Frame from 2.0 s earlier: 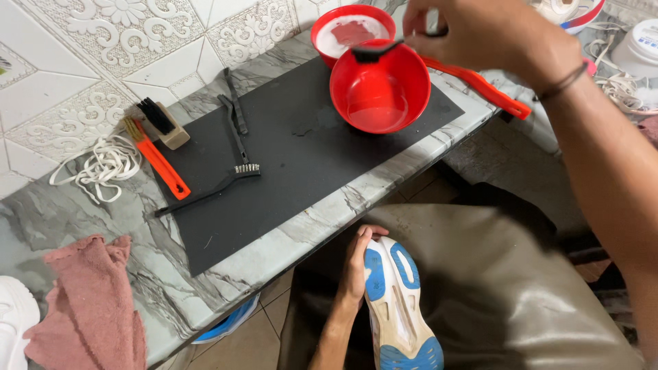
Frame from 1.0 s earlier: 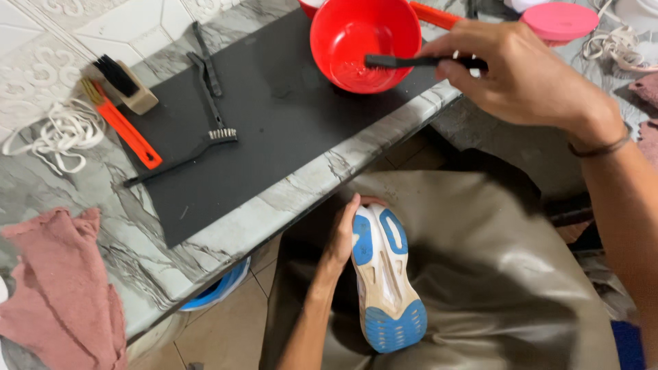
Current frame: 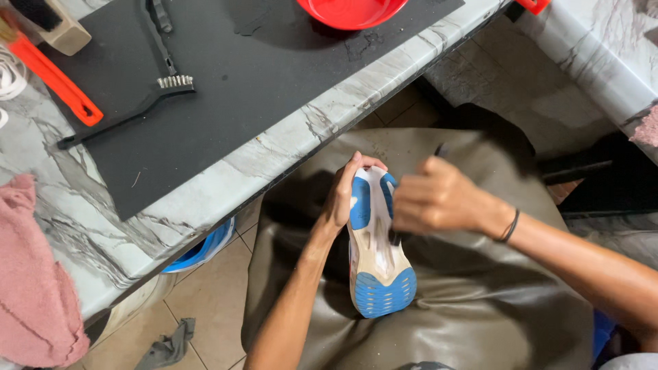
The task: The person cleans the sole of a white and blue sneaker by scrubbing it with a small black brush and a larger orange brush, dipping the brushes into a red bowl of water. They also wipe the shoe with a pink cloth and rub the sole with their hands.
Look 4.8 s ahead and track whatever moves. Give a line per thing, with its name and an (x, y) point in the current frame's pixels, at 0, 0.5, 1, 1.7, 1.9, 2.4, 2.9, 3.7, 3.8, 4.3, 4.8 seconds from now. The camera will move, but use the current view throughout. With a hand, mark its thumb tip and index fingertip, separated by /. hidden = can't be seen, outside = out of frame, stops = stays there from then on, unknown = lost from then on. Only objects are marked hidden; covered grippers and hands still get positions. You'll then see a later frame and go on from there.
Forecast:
small black brush: (416, 194) (427, 184) (416, 175) (418, 173) (405, 209) (403, 220) (403, 220) (404, 198) (417, 171) (424, 181) (416, 189)
right hand: (390, 209)/(413, 209) (396, 199)/(416, 207) (383, 204)/(402, 203) (386, 189)/(410, 193) (389, 207)/(404, 205) (383, 218)/(402, 220) (384, 216)/(403, 216) (382, 211)/(396, 206) (384, 210)/(398, 206) (387, 218)/(403, 211) (378, 223)/(399, 223)

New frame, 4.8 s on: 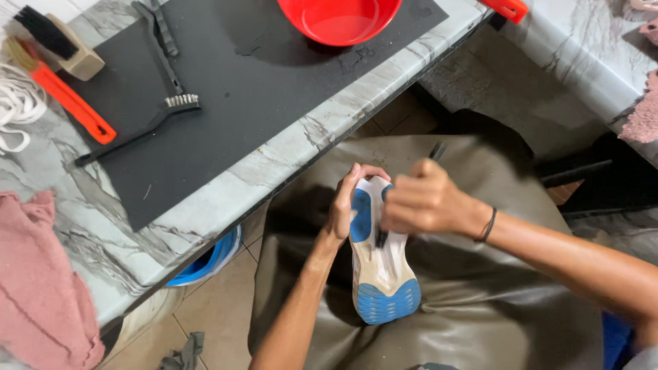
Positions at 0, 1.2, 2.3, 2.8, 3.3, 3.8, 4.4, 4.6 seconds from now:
white and blue sneaker: (382, 252) (383, 254) (422, 231) (465, 230) (439, 261) (423, 253) (425, 248) (426, 247)
small black brush: (409, 195) (408, 183) (495, 214) (516, 207) (504, 182) (506, 212) (500, 199) (489, 217)
left hand: (356, 170)/(391, 182) (355, 168)/(386, 180) (303, 188)/(340, 165) (415, 212)/(438, 202) (458, 175)/(481, 168) (390, 176)/(408, 152) (404, 178)/(412, 158) (402, 180)/(413, 161)
right hand: (374, 230)/(396, 229) (377, 212)/(397, 210) (524, 211)/(466, 215) (517, 182)/(518, 198) (463, 197)/(470, 188) (503, 201)/(508, 223) (459, 203)/(483, 224) (452, 227)/(473, 244)

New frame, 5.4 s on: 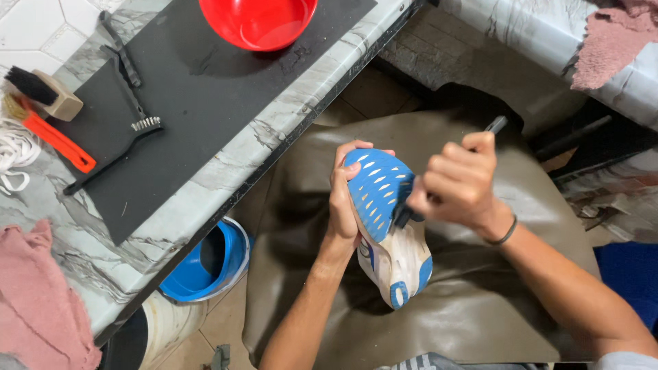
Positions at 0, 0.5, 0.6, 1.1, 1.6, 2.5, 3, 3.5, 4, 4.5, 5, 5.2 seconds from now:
small black brush: (449, 173) (420, 210) (419, 203) (410, 226) (389, 194) (389, 216) (398, 204) (405, 179) (424, 163) (427, 177) (417, 208) (417, 224)
right hand: (407, 191)/(431, 207) (393, 209)/(415, 227) (396, 204)/(419, 221) (386, 230)/(408, 231) (365, 215)/(385, 207) (364, 243)/(385, 233) (370, 233)/(391, 231) (373, 219)/(395, 215) (385, 202)/(408, 205) (393, 201)/(415, 210) (390, 234)/(415, 228) (391, 244)/(416, 235)

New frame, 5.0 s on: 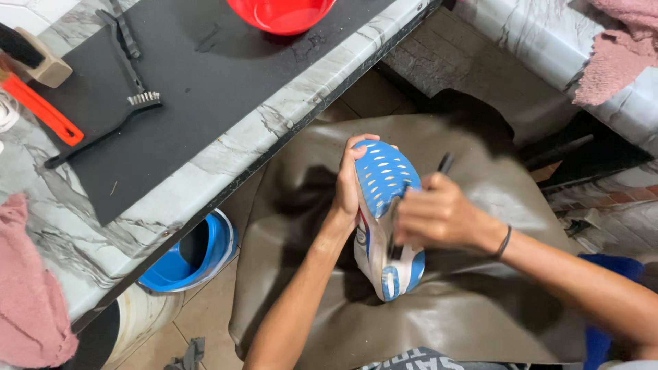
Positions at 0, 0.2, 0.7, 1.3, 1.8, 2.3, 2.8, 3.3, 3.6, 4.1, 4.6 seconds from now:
white and blue sneaker: (389, 221) (388, 220) (387, 220) (386, 221) (387, 219) (387, 220) (388, 221) (382, 222) (385, 235) (386, 221) (376, 216)
small black brush: (421, 208) (419, 224) (420, 215) (418, 201) (434, 161) (432, 174) (441, 129) (218, 106) (208, 113) stops
pink cloth: (620, 49) (620, 49) (620, 49) (620, 49) (620, 49) (620, 49) (620, 49) (620, 49) (620, 49) (630, 28) (385, 233)
left hand: (365, 145)/(379, 138) (364, 146)/(378, 139) (359, 146)/(375, 138) (360, 146)/(374, 139) (355, 147)/(371, 138) (356, 147)/(370, 140) (356, 146)/(371, 137) (349, 153)/(370, 159) (344, 143)/(360, 135) (353, 147)/(369, 139) (350, 147)/(364, 138)
right hand: (393, 232)/(417, 227) (393, 242)/(417, 234) (397, 236)/(418, 228) (384, 239)/(408, 232) (394, 181)/(420, 193) (402, 176)/(423, 195) (405, 130)/(430, 145) (241, 114)/(205, 112) (322, 163)/(273, 134) (636, 49)/outside (387, 268)/(374, 250)

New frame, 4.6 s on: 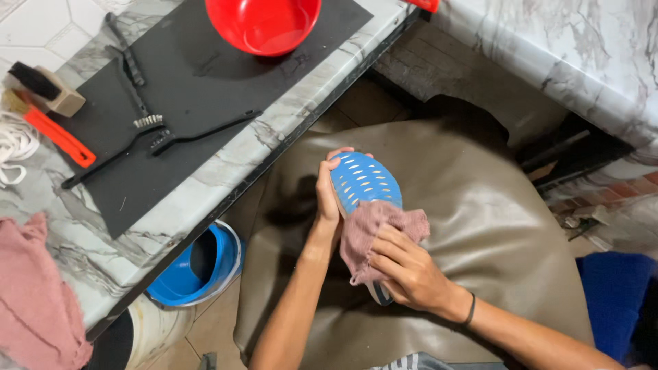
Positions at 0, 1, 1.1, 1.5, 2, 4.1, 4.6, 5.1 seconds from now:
white and blue sneaker: (368, 221) (371, 222) (373, 224) (373, 224) (373, 225) (369, 220) (363, 218) (344, 231)
pink cloth: (377, 236) (398, 270) (410, 264) (393, 240) (393, 244) (448, 204) (587, 24) (579, 37)
left hand: (338, 156)/(352, 147) (340, 158)/(353, 149) (339, 157)/(353, 148) (341, 154)/(355, 146) (339, 155)/(354, 148) (328, 148)/(355, 143) (326, 150)/(351, 144) (313, 143)/(331, 170)
right hand: (378, 269)/(366, 254) (408, 289)/(399, 282) (425, 262)/(404, 262) (394, 264)/(400, 260) (405, 273)/(412, 264) (459, 205)/(465, 209) (584, 37)/(588, 10) unknown

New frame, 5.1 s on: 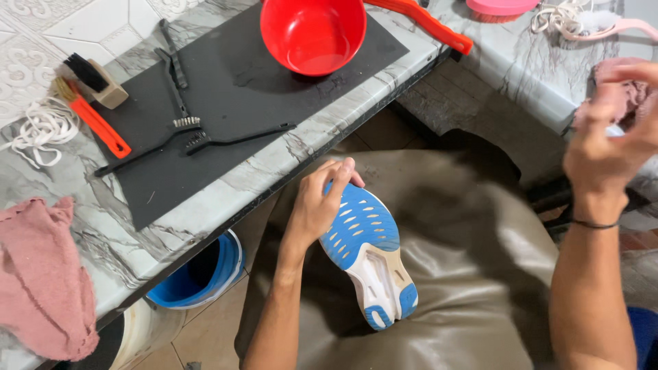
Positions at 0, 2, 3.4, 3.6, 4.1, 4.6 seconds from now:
white and blue sneaker: (368, 252) (354, 250) (368, 252) stops
small black brush: (241, 139) outside (428, 159) (425, 188) (403, 247) (396, 257)
left hand: (350, 164)/(361, 191) (338, 167)/(344, 187) (362, 179)/(358, 188) (368, 181)/(363, 188) stops

